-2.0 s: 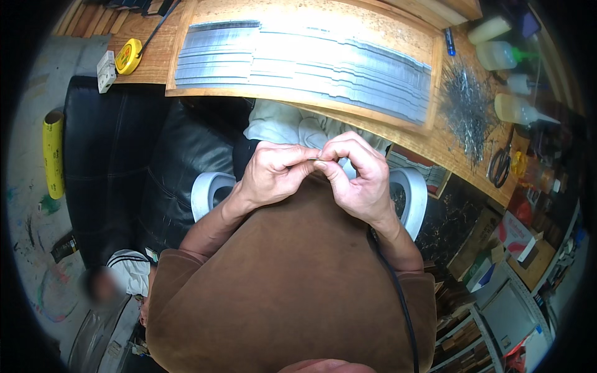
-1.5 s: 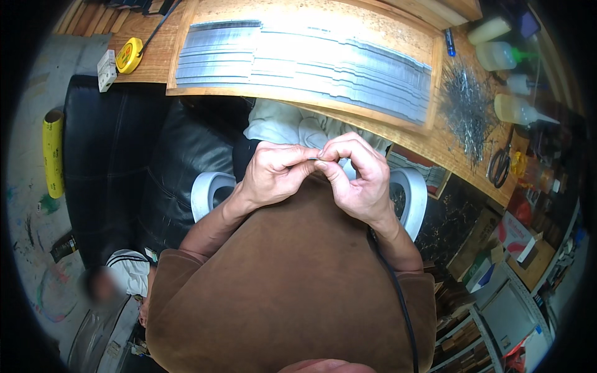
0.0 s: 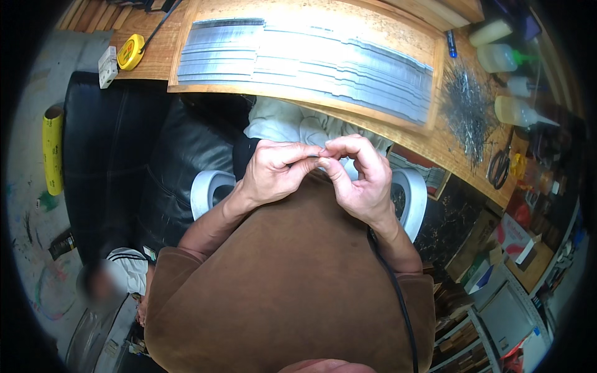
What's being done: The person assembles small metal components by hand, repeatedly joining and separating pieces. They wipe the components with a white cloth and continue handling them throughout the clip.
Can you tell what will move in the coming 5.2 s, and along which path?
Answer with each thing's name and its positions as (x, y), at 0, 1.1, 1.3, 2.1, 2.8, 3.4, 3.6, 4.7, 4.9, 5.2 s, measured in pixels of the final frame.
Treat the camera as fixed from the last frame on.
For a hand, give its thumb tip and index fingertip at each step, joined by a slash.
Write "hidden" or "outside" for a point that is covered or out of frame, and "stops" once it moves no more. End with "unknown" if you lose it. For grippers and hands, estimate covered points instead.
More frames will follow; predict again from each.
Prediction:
thin metal strip: (315, 157) hidden hidden hidden hidden (335, 154) (334, 153) hidden hidden hidden
left hand: (319, 161)/(324, 150) (322, 163)/(328, 150) (317, 153)/(326, 142) (350, 154)/(363, 149) (358, 142)/(371, 136) (343, 148)/(345, 153) (343, 146)/(346, 150) (324, 155)/(325, 150) stops
right hand: (321, 161)/(327, 150) (330, 158)/(332, 152) (443, 138)/(446, 135) (347, 160)/(353, 149) (363, 138)/(370, 133) (345, 136)/(338, 135) (345, 133)/(338, 132) (323, 156)/(325, 149) (325, 154)/(329, 148) (325, 153)/(331, 148)

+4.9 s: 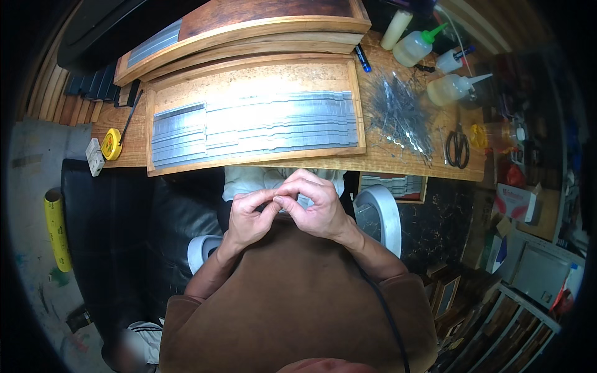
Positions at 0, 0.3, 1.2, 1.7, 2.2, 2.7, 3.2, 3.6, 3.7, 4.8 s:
left hand: (284, 199)/(283, 196) (285, 201)/(284, 197) (279, 202)/(281, 195) (283, 207)/(286, 199) (282, 205)/(284, 197) (284, 204)/(285, 197) (282, 203)/(285, 196) (282, 203)/(284, 196) (283, 202)/(285, 194) (296, 169)/(303, 160)
right hand: (279, 199)/(279, 193) (278, 199)/(281, 193) (278, 203)/(278, 194) (279, 204)/(282, 199) (280, 203)/(283, 197) (283, 201)/(285, 197) (284, 199)/(286, 195) (284, 199)/(286, 196) (284, 198)/(286, 195) (297, 170)/(296, 164)

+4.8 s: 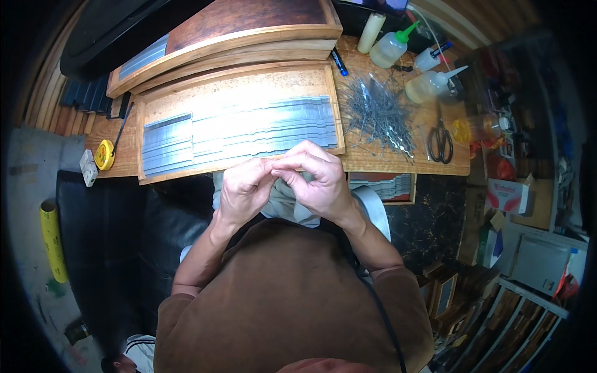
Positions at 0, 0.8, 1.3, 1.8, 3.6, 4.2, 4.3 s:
left hand: (278, 172)/(284, 163) (283, 199)/(285, 201) (279, 198)/(283, 198) (278, 204)/(280, 200) (270, 206)/(272, 198) (265, 208)/(266, 200) (265, 208)/(266, 200)
right hand: (279, 173)/(276, 166) (282, 187)/(279, 186) (277, 189)/(274, 188) (277, 195)/(275, 190) (270, 204)/(270, 198) (266, 206)/(267, 200) (266, 206)/(267, 200)

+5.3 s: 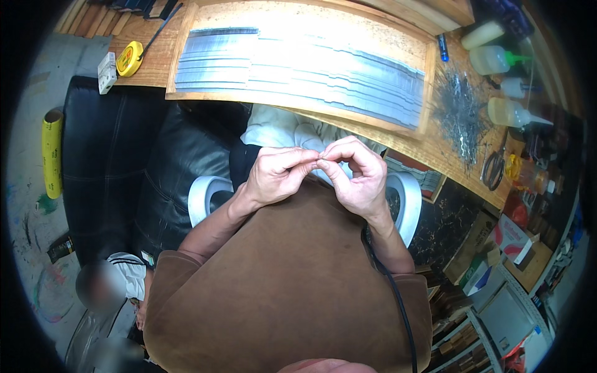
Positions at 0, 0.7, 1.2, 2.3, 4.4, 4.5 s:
thin metal strip: (317, 160) (332, 156) (344, 153) (328, 174) (323, 160) (323, 160)
left hand: (314, 162)/(319, 156) (315, 158)/(319, 153) (344, 156)/(350, 147) (329, 174)/(334, 173) (331, 150)/(333, 152) (330, 152)/(332, 153)
right hand: (320, 163)/(325, 158) (350, 153)/(356, 153) (355, 153)/(361, 149) (334, 154)/(337, 155) (333, 138)/(329, 133) (332, 140)/(328, 135)

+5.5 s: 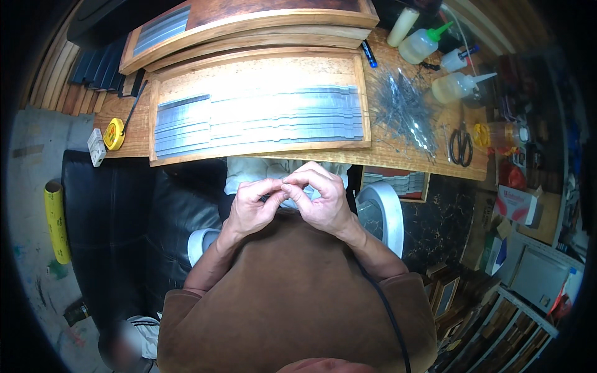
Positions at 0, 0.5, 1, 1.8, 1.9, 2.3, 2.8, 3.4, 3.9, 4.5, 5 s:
left hand: (288, 192)/(289, 185) (285, 192)/(288, 183) (283, 196)/(286, 188) (281, 198)/(284, 190) (281, 198)/(284, 190) (281, 198)/(284, 190) (281, 197)/(283, 190) (295, 179)/(298, 180) (291, 190)/(293, 184) stops
right hand: (285, 187)/(287, 182) (283, 191)/(286, 185) (282, 195)/(282, 190) (281, 197)/(281, 190) (281, 197)/(281, 190) (281, 195)/(283, 189) (282, 193)/(283, 189) (297, 171)/(291, 170) (288, 184)/(290, 180) (288, 190)/(288, 186) (288, 190)/(287, 185)

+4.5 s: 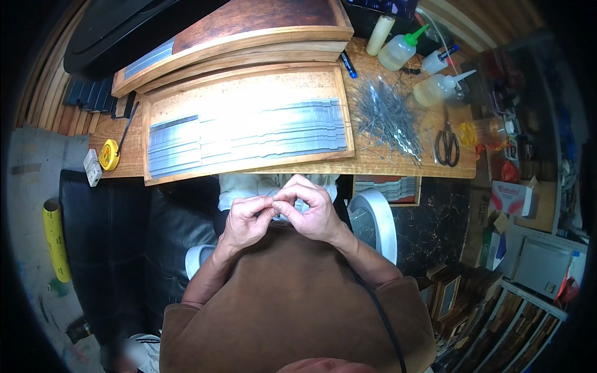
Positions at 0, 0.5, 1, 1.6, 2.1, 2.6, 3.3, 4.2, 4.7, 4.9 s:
left hand: (280, 207)/(277, 205) (279, 207)/(278, 203) (279, 206)/(281, 199) (274, 204)/(276, 196) (273, 202)/(275, 197) (271, 207)/(271, 198) (271, 208)/(271, 200) (285, 194)/(287, 187) (289, 199)/(291, 188) (282, 188)/(290, 179)
right hand: (277, 203)/(278, 200) (278, 203)/(277, 199) (276, 205)/(277, 200) (272, 206)/(273, 200) (270, 208)/(274, 199) (269, 207)/(270, 200) (269, 207)/(270, 201) (291, 209)/(298, 207) (328, 207)/(336, 208) (308, 214)/(316, 213)

